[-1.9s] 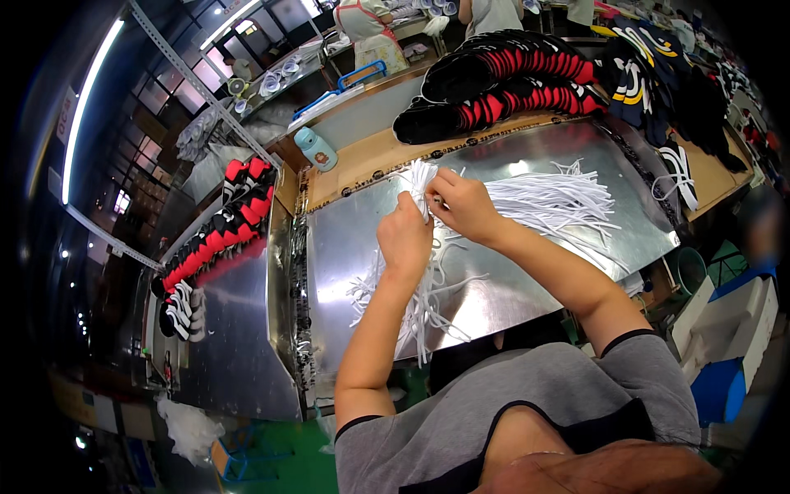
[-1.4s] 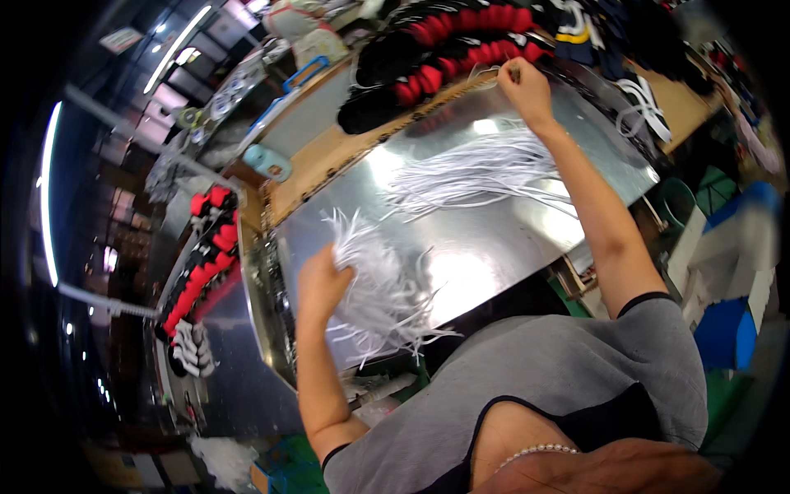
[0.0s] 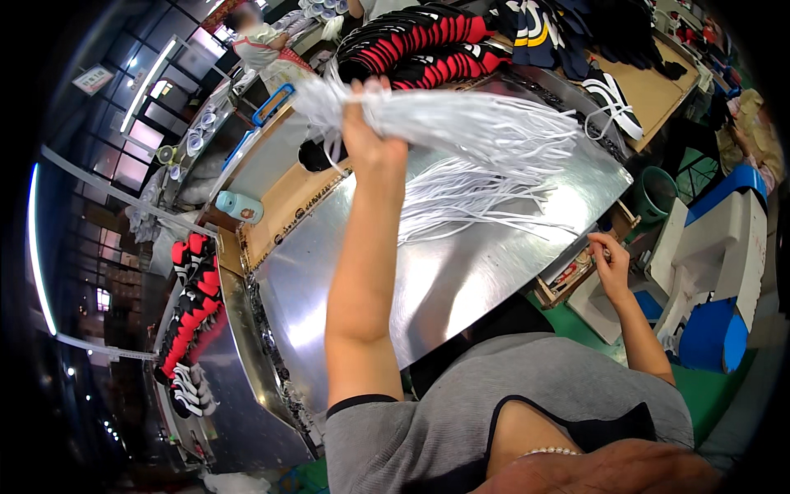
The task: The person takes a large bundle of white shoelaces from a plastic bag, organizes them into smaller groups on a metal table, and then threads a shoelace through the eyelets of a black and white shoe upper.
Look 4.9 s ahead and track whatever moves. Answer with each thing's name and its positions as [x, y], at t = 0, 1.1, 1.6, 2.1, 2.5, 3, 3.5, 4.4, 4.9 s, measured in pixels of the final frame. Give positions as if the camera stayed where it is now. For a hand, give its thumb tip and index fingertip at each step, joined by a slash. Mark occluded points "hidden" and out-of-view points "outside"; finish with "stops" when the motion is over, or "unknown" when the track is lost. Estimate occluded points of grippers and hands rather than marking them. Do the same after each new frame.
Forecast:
bundle of white shoelaces: [444, 123] [441, 189] stops
stack of black and red shoe uppers: [410, 35] [400, 41] [393, 47] [313, 168] [327, 187] [322, 197] stops
black and white shoe upper: hidden hidden hidden hidden hidden hidden hidden [302, 274] [392, 309]
left hand: [358, 91]/[366, 89] [344, 77]/[353, 93] [381, 54]/[377, 54] [301, 216]/[296, 213] [316, 231]/[321, 223] [411, 260]/[408, 242] [370, 258]/[367, 250] [310, 265]/[306, 259] [342, 328]/[344, 318]
right hand: [595, 243]/[591, 237] [475, 20]/[500, 17] [467, 29]/[474, 19] [382, 121]/[382, 107] [412, 156]/[407, 141] [536, 246]/[526, 238] [496, 193]/[483, 187] [374, 178]/[373, 182] unknown

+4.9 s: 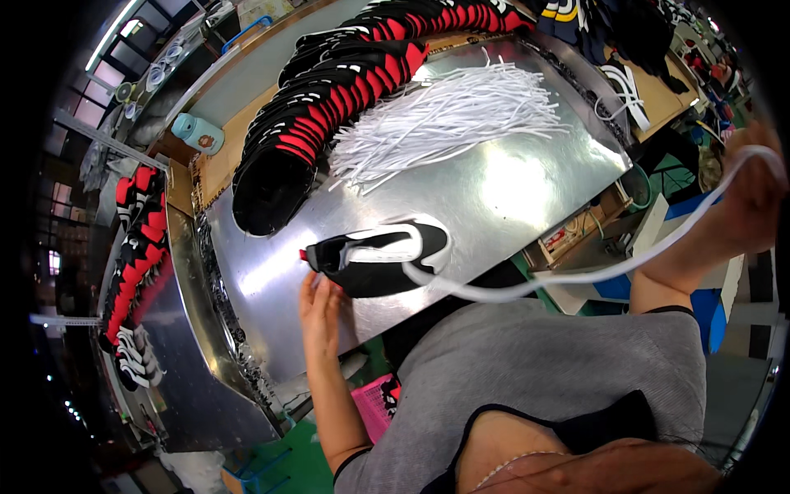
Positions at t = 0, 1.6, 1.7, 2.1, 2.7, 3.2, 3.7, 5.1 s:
black and white shoe upper: [377, 258] [380, 244] [381, 245] [374, 244] [365, 243] [363, 239] [321, 189] [390, 234]
single white shoelace: hidden [408, 255] [409, 255] [409, 264] [401, 264] [400, 265] [393, 238] [403, 227]
small lacing awl: hidden [434, 250] [434, 252] [446, 228] [463, 194] [447, 196] hidden [432, 237]
left hand: [316, 280]/[316, 267] [388, 243]/[385, 235] [389, 243]/[385, 236] [390, 244]/[383, 233] [371, 241]/[380, 237] [386, 256]/[377, 246] [323, 220]/[314, 204] [406, 239]/[397, 239]

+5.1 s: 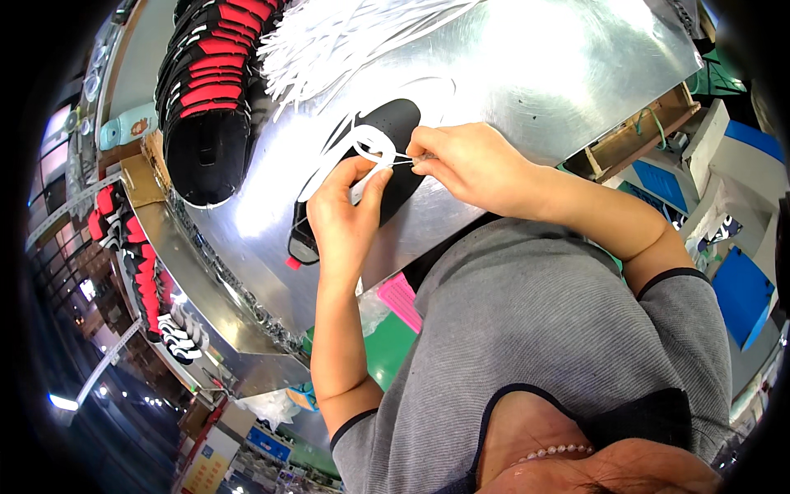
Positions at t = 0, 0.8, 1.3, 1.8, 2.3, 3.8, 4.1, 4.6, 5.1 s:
black and white shoe upper: [360, 167] [368, 183] [353, 170] [370, 182] [374, 177] [372, 170] [386, 178] [373, 182] [380, 178]
single white shoelace: [377, 151] [387, 163] [407, 205] [420, 202] [419, 194] [393, 134] [403, 160] [413, 184] [420, 180]
small lacing awl: [420, 159] [427, 117] [433, 89] [443, 104] [440, 109] [444, 112] [424, 117] [406, 145] hidden
left hand: [383, 168]/[372, 168] [394, 186]/[393, 174] [384, 198]/[371, 177] [400, 179]/[406, 177] [377, 165]/[380, 155] [371, 160]/[353, 145] [364, 148]/[389, 163] [381, 166]/[384, 164] [391, 170]/[400, 172]
right hand: [419, 170]/[424, 156] [411, 174]/[399, 157] [411, 135]/[417, 100] [414, 140]/[431, 109] [415, 136]/[430, 116] [413, 140]/[415, 134] [393, 140]/[382, 120] [394, 170]/[393, 132] [424, 160]/[426, 149]

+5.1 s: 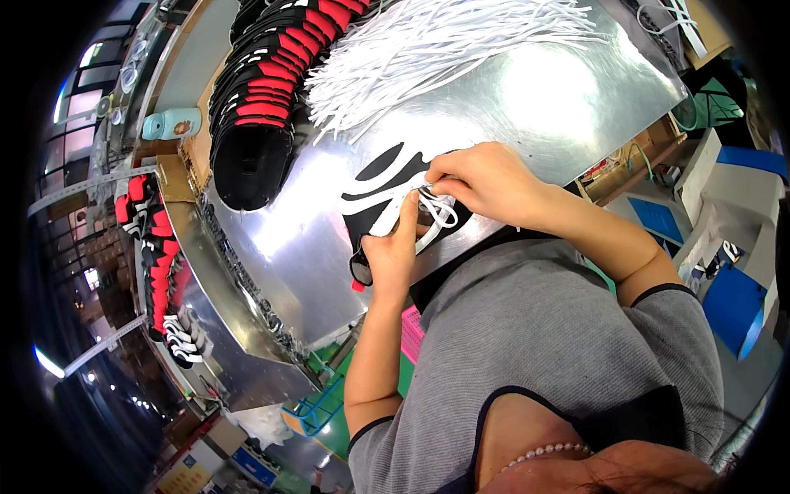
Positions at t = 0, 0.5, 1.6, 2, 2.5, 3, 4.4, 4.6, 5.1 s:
black and white shoe upper: [401, 200] [404, 199] [391, 201] [390, 188] [391, 189] [388, 201] [401, 218] [409, 216] [398, 236]
single white shoelace: [434, 204] [436, 201] [419, 186] [407, 179] [410, 180] [407, 195] [436, 231] [399, 213] [424, 226]
small lacing awl: hidden hidden hidden [436, 201] [433, 198] hidden [426, 214] [419, 136] [414, 193]
left hand: [411, 195]/[418, 197] [408, 198]/[426, 204] [416, 226]/[412, 222] [408, 211]/[391, 204] [407, 209]/[394, 202] [414, 219]/[406, 213] [424, 251]/[423, 244] [428, 248]/[423, 247] [403, 221]/[379, 214]
right hand: [438, 187]/[441, 179] [436, 176]/[436, 160] [413, 155]/[409, 138] [439, 205]/[437, 190] [437, 200]/[436, 181] [419, 208]/[424, 194] [425, 228]/[413, 215] [388, 163]/[371, 151] [396, 212]/[392, 203]

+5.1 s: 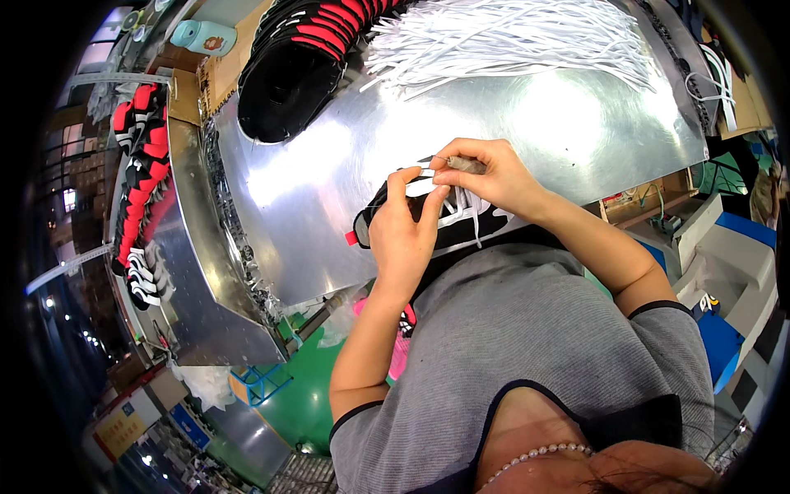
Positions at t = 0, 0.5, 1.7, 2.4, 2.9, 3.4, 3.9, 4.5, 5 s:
black and white shoe upper: [432, 204] [432, 202] [447, 180] [449, 176] [450, 175] [450, 168] [460, 153] [449, 153] [445, 156]
single white shoelace: [464, 200] [467, 209] [469, 189] [464, 178] [475, 173] [484, 167] [491, 159] [473, 141] [468, 144]
small lacing awl: [463, 164] [476, 188] [480, 176] [481, 172] [487, 137] [504, 117] [525, 189] [505, 149] [499, 151]
left hand: [441, 190]/[415, 178] [438, 198]/[419, 184] [440, 168]/[428, 149] [445, 170]/[435, 150] [448, 171]/[438, 152] [449, 196]/[426, 161] [471, 179]/[465, 162] [454, 175]/[449, 156] [470, 187]/[459, 160]
right hand: [440, 178]/[436, 169] [470, 192]/[474, 184] [485, 180]/[478, 172] [471, 176]/[474, 174] [466, 149]/[466, 152] [486, 119]/[481, 128] [503, 194]/[513, 190] [482, 153]/[484, 143] [482, 161]/[477, 154]

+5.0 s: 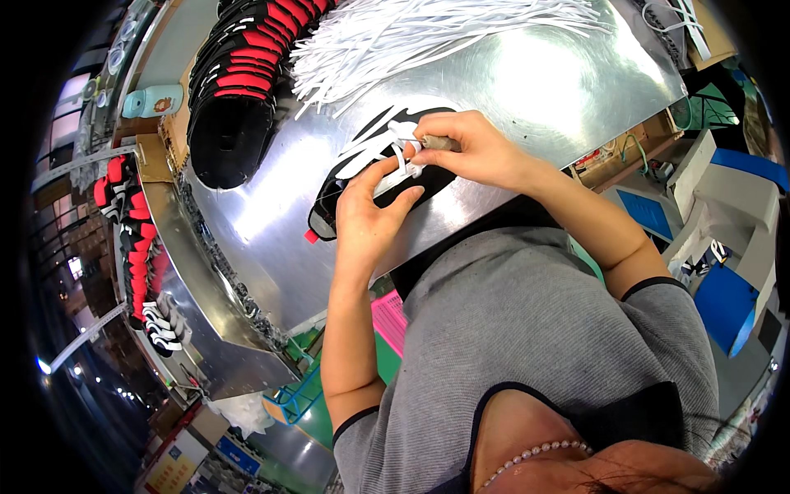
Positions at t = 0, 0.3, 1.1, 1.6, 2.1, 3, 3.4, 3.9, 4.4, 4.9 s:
black and white shoe upper: [383, 163] [379, 162] [391, 167] [380, 183] [397, 180] [388, 191] [381, 200] [384, 199] [384, 195] [395, 184]
single white shoelace: [402, 146] [400, 147] [422, 171] [416, 208] [426, 135] [412, 188] [391, 185] [405, 192] stops
small lacing awl: [437, 143] [433, 144] hidden hidden hidden [441, 169] [427, 161] [411, 152] [418, 157] hidden
left hand: [417, 188]/[401, 163] [414, 175]/[398, 168] [420, 190]/[409, 184] [402, 203]/[403, 195] [421, 206]/[413, 203] [396, 184]/[369, 171] [392, 192]/[365, 170] [383, 193]/[354, 169] [385, 204]/[358, 169] [372, 177]/[363, 159]
right hand: [420, 159]/[415, 153] [414, 149]/[412, 130] [431, 181]/[436, 167] [425, 182]/[408, 168] [408, 50]/[400, 37] [421, 174]/[424, 164] [405, 183]/[395, 163] [400, 158]/[398, 145] [404, 170]/[390, 158] [411, 224]/[408, 221]

